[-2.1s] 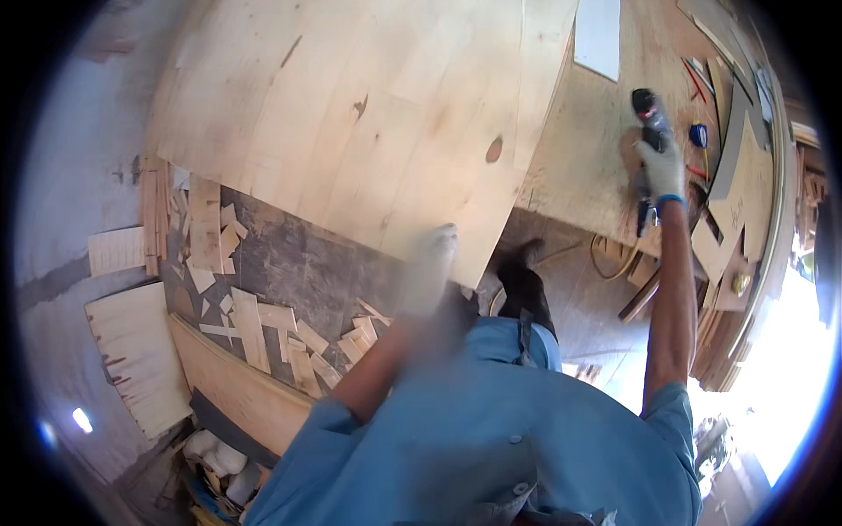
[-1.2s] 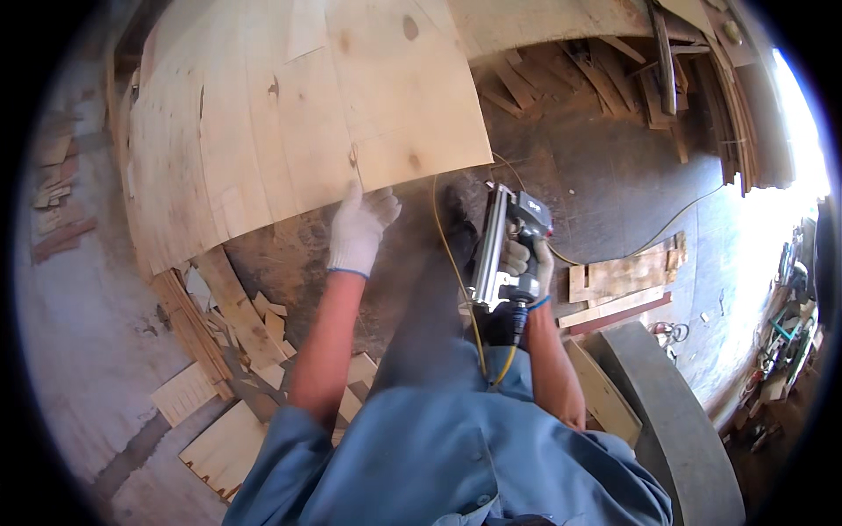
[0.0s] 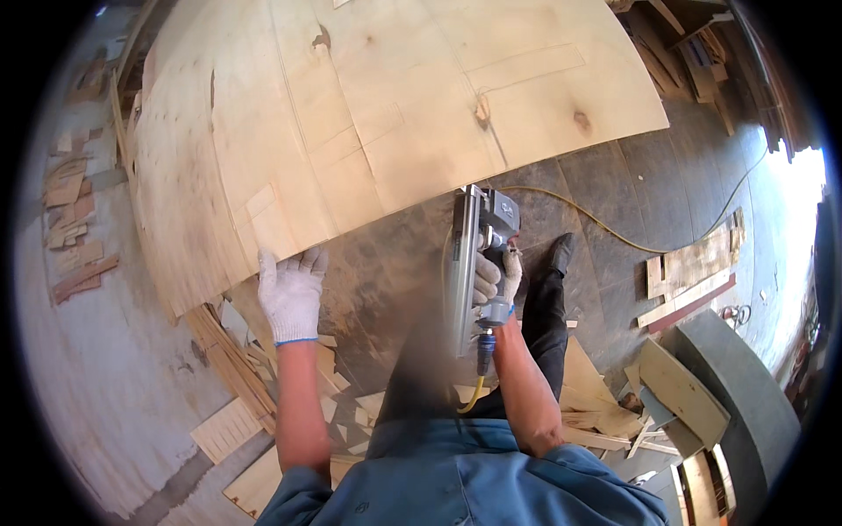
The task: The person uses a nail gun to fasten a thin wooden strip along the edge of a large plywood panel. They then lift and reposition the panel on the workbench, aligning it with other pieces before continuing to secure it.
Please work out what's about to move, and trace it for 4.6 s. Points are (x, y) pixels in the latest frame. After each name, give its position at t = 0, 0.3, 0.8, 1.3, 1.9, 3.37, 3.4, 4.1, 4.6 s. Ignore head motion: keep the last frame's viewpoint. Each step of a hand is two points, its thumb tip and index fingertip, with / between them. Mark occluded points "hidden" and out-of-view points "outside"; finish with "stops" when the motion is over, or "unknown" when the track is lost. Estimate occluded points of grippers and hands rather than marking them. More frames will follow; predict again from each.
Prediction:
grey pneumatic nail gun: (484, 256) (465, 255) (425, 273) (378, 290) (332, 303) (257, 322) (256, 322) (266, 327) (260, 331)
large plywood panel: (355, 105) (347, 117) (313, 130) (321, 137) (237, 195) (183, 247) (185, 246) (164, 245) (161, 243)
left hand: (262, 251)/(286, 239) (261, 249)/(280, 236) (267, 250)/(286, 245) (223, 278)/(238, 265) (219, 291)/(235, 278) (177, 309)/(189, 300) (178, 308)/(190, 300) (182, 311)/(188, 307) (181, 312)/(186, 307)
right hand: (514, 251)/(491, 253) (493, 255)/(479, 283) (457, 262)/(428, 264) (398, 262)/(370, 273) (349, 286)/(332, 294) (262, 307)/(257, 319) (261, 307)/(253, 317) (273, 322)/(264, 325) (265, 323)/(258, 323)

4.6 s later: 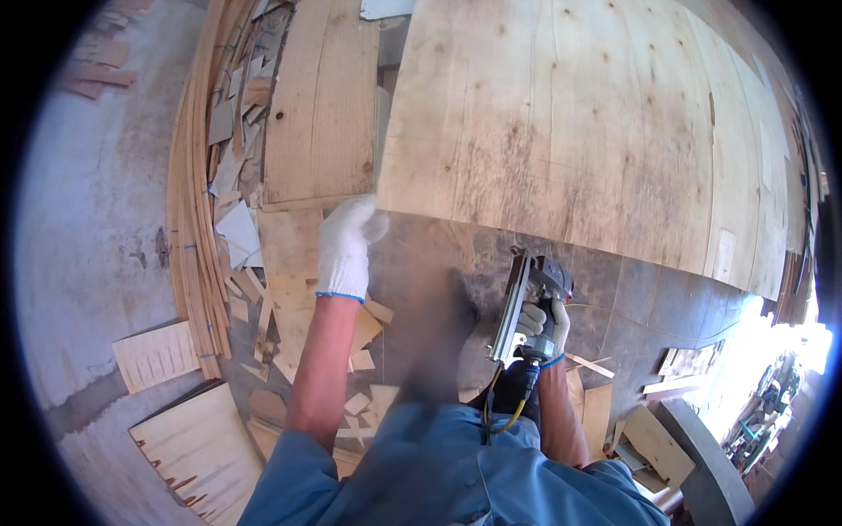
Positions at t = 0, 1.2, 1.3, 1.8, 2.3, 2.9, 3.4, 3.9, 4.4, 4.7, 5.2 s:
grey pneumatic nail gun: (531, 305) (551, 331) (548, 328) (547, 337) (550, 346) (551, 349) (549, 350) (552, 350) (549, 358) stops
large plywood panel: (599, 118) (650, 115) (647, 118) (639, 126) (641, 127) (636, 137) (651, 106) (645, 118) (639, 191) (640, 200) (639, 207)
left hand: (367, 203)/(374, 199) (379, 195)/(379, 204) (375, 188)/(375, 196) (483, 211)/(470, 167) (497, 172)/(474, 131) (411, 245)/(404, 229) (442, 189)/(464, 183) (463, 238)/(483, 236) (436, 317)/(434, 303) (418, 295)/(427, 304) (429, 301)/(426, 303)
right hand: (559, 300)/(544, 295) (580, 322)/(560, 323) (576, 320)/(557, 322) (571, 330)/(553, 329) (573, 337)/(557, 338) (574, 343)/(558, 342) (570, 345)/(561, 341) (575, 340)/(564, 336) (575, 348)/(565, 351) (572, 344)/(560, 346) (570, 344)/(552, 346)

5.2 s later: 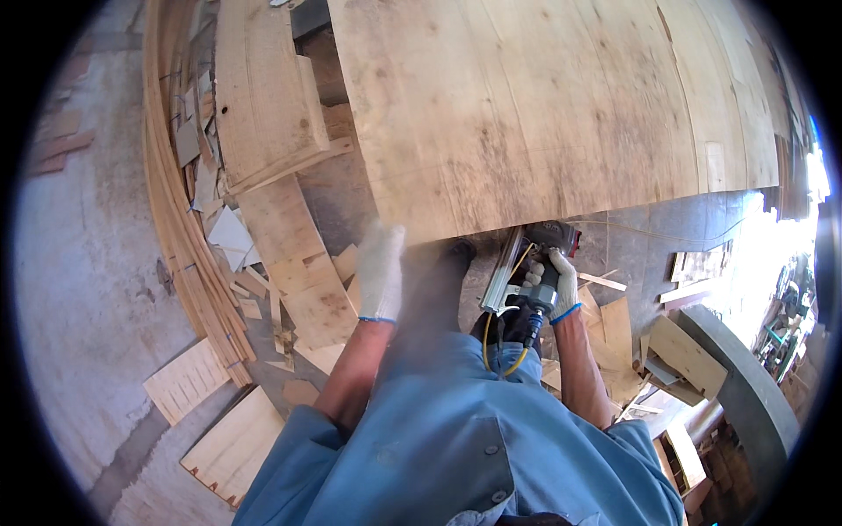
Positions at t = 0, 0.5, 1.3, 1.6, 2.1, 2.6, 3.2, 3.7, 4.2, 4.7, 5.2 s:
grey pneumatic nail gun: (530, 267) (524, 269) (472, 280) (481, 280) (486, 282) (483, 288) (623, 272) (724, 292) (775, 242) (781, 119) (775, 119)
large plywood panel: (572, 85) (568, 103) (559, 139) (559, 122) (551, 91) (547, 139) (619, 83) (677, 65) (682, 59) (694, 52) (647, 55)
left hand: (392, 229)/(393, 234) (387, 208)/(399, 209) (378, 204)/(383, 206) (375, 207)/(379, 205) (367, 217)/(371, 213) (376, 209)/(383, 206) (429, 251)/(451, 254) (597, 202)/(605, 213) (664, 212)/(659, 219) (671, 196)/(667, 194) (650, 199)/(644, 185)
right hand: (555, 249)/(537, 255) (551, 254)/(531, 255) (496, 261)/(472, 258) (503, 259)/(476, 261) (510, 263)/(487, 261) (500, 261)/(484, 268) (649, 270)/(630, 262) (729, 295)/(724, 285) (776, 242)/(772, 239) (779, 121)/(784, 122) (767, 138)/(765, 138)

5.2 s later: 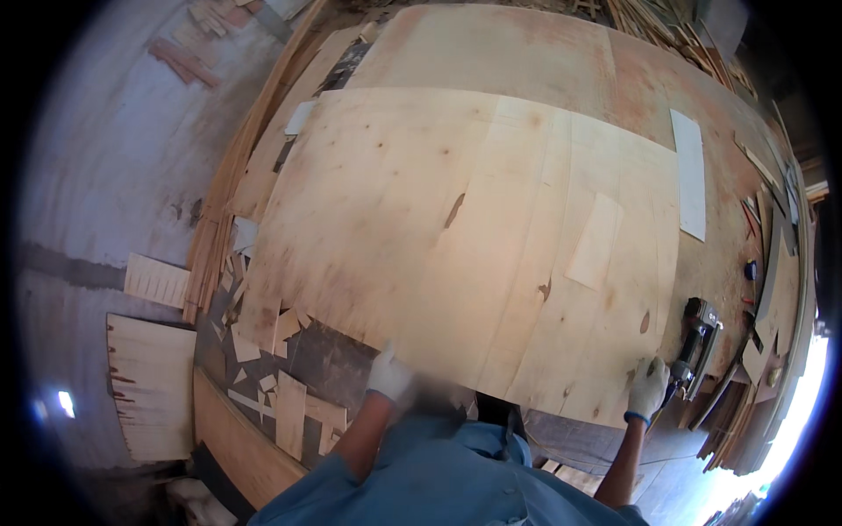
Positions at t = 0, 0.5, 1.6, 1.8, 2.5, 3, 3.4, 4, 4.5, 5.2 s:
grey pneumatic nail gun: (695, 342) (695, 342) (695, 342) (695, 342) (695, 342) (695, 342) (697, 335) (590, 416) (487, 420) (491, 356)
large plywood panel: (460, 237) (500, 239) (480, 212) (468, 199) (438, 236) (416, 253) (408, 264) (427, 286) (417, 307) (378, 264)
left hand: (390, 344)/(404, 337) (377, 337)/(388, 329) (364, 366)/(377, 368) (373, 392)/(383, 391) (451, 421)/(460, 418) (452, 407)/(468, 410) (456, 400)/(466, 411) (443, 413)/(461, 420) (418, 427)/(434, 426) (356, 427)/(370, 430)
right hand: (646, 363)/(650, 363) (676, 359)/(660, 373) (343, 405)/(329, 399) (313, 403)/(315, 390) (505, 388)/(519, 380) (678, 372)/(693, 371) (681, 332)/(701, 331) (616, 412)/(602, 401) (521, 407)/(499, 404) (517, 347)/(503, 343)

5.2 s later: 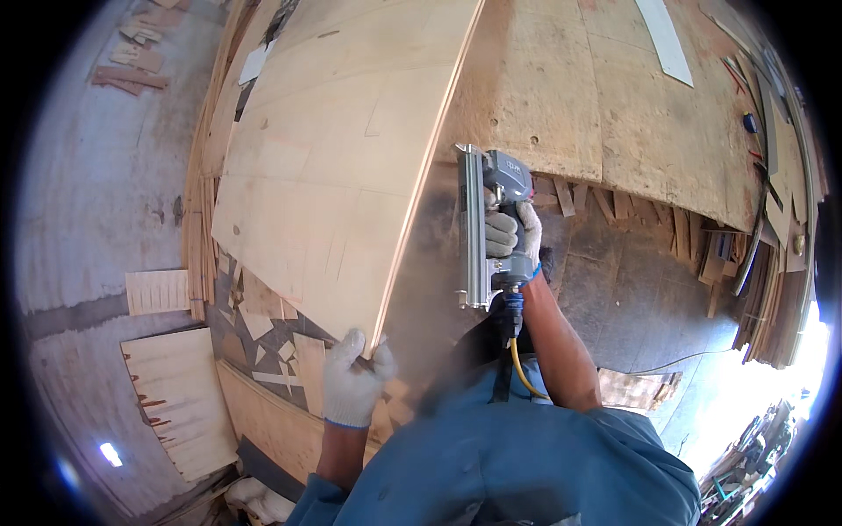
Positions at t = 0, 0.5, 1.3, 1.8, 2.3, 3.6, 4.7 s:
grey pneumatic nail gun: (492, 221) (460, 202) (504, 135) (522, 99) (513, 91) (466, 36) (465, 11)
large plywood panel: (335, 131) (323, 135) (352, 134) (358, 118) (366, 118) (341, 64) (343, 57)
left hand: (351, 335)/(370, 336) (335, 339)/(348, 340) (429, 280)/(430, 268) (393, 244)/(404, 235) (383, 234)/(394, 223) (289, 249)/(331, 232) (267, 268)/(298, 249)
right hand: (519, 204)/(502, 201) (497, 182)/(468, 184) (564, 128)/(545, 143) (565, 82)/(553, 99) (563, 86)/(551, 102) (508, 57)/(487, 61) (491, 31)/(475, 27)

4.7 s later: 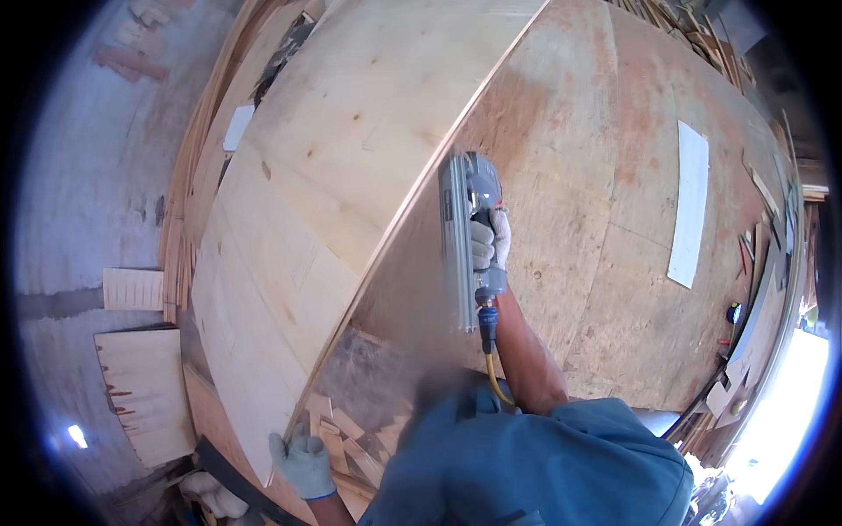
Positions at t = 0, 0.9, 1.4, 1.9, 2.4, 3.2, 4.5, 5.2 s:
grey pneumatic nail gun: (474, 234) (517, 154) (556, 138) (550, 97) (546, 80) (670, 319) (659, 334) (659, 334)
large plywood panel: (329, 191) (347, 160) (348, 165) (344, 171) (332, 167) (338, 216) (358, 281) (338, 270)
left hand: (269, 437)/(291, 427) (262, 426)/(282, 414) (284, 425)/(285, 409) (282, 424)/(285, 405) (278, 428)/(282, 407) (369, 380)/(374, 369) (384, 440)/(385, 432) (230, 317)/(245, 324)
right hand: (500, 219)/(482, 219) (536, 145)/(513, 141) (576, 135)/(560, 134) (568, 98)/(554, 95) (556, 81)/(547, 79) (666, 310)/(676, 301) (516, 396)/(517, 391) (481, 418)/(473, 409)

